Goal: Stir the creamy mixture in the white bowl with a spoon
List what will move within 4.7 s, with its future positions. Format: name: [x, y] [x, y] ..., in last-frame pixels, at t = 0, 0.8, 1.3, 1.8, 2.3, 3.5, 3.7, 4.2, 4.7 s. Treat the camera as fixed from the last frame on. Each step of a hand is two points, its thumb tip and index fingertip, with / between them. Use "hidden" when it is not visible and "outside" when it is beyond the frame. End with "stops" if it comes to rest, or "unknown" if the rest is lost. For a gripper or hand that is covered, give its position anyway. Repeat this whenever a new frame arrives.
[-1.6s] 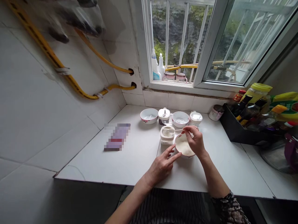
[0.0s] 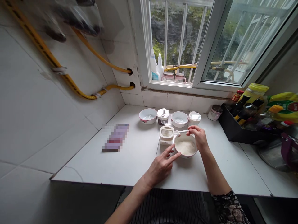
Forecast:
small white plastic spoon: [181, 132] [186, 138] [183, 139] [184, 139] [184, 141] [186, 139] [183, 144] [185, 140] [177, 130]
right hand: [189, 129]/[188, 129] [192, 133]/[189, 135] [190, 135]/[187, 136] [192, 134]/[189, 135] [190, 136]/[188, 137] [192, 134]/[189, 136] [188, 139]/[186, 141] [193, 134]/[191, 135] [185, 129]/[184, 129]

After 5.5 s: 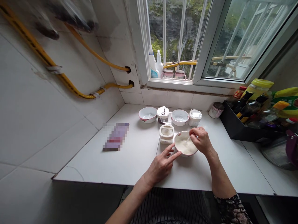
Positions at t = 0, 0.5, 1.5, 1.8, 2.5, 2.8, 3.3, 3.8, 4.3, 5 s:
small white plastic spoon: [188, 140] [186, 140] [185, 137] [183, 132] [184, 132] [184, 141] [184, 138] [180, 129] [183, 129] [184, 139]
right hand: [192, 135]/[190, 138] [192, 134]/[190, 136] [194, 133]/[192, 133] [192, 129]/[190, 129] [191, 129]/[188, 130] [188, 136]/[186, 139] [193, 133]/[190, 134] [189, 126]/[187, 127] [192, 127]/[189, 127] [190, 135]/[188, 136]

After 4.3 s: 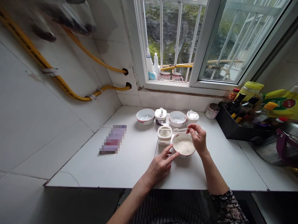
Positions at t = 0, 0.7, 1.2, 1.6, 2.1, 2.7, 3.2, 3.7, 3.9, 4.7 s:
small white plastic spoon: [181, 130] [182, 140] [183, 139] [182, 136] [169, 134] [181, 141] [183, 139] [176, 129] [172, 130] [182, 141]
right hand: [190, 128]/[187, 128] [188, 136]/[185, 137] [191, 134]/[188, 134] [191, 132]/[189, 133] [176, 133]/[173, 135] [186, 137]/[184, 140] [191, 133]/[189, 134] [185, 127]/[184, 128] [180, 130]/[178, 130] [186, 137]/[184, 140]

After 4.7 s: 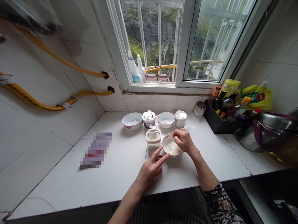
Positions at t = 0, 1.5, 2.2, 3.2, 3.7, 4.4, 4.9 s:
small white plastic spoon: [172, 142] [168, 132] [174, 138] [173, 139] [158, 135] [175, 141] [179, 139]
right hand: [175, 136]/[174, 140] [176, 129]/[175, 129] [180, 133]/[177, 135] [181, 132]/[178, 133] [166, 135]/[162, 136] [178, 136]/[177, 140] [182, 134]/[180, 139]

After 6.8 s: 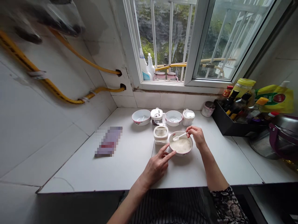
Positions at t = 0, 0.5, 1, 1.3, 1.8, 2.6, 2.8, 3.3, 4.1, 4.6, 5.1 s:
small white plastic spoon: [180, 136] [165, 131] [179, 134] [177, 139] [179, 139] [180, 136] [179, 132] [165, 133] [178, 140] [179, 137] [173, 128]
right hand: [189, 131]/[187, 132] [173, 131]/[170, 133] [186, 129]/[184, 131] [183, 134]/[180, 136] [185, 134]/[182, 135] [188, 131]/[185, 132] [188, 129]/[186, 129] [172, 132]/[169, 135] [184, 135]/[181, 137] [187, 132]/[184, 132] [182, 125]/[180, 125]

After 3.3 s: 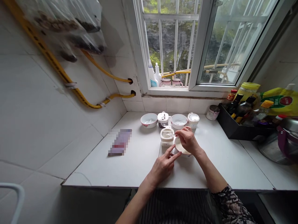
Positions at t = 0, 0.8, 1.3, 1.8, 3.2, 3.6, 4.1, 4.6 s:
small white plastic spoon: [171, 134] [183, 142] [184, 139] [178, 130] [184, 139] [184, 137] [173, 130] [183, 136]
right hand: [178, 134]/[174, 137] [189, 137]/[186, 139] [191, 134]/[189, 134] [186, 127]/[184, 128] [190, 134]/[188, 135] [192, 132]/[190, 133] [181, 128]/[178, 129] [190, 130]/[188, 131]

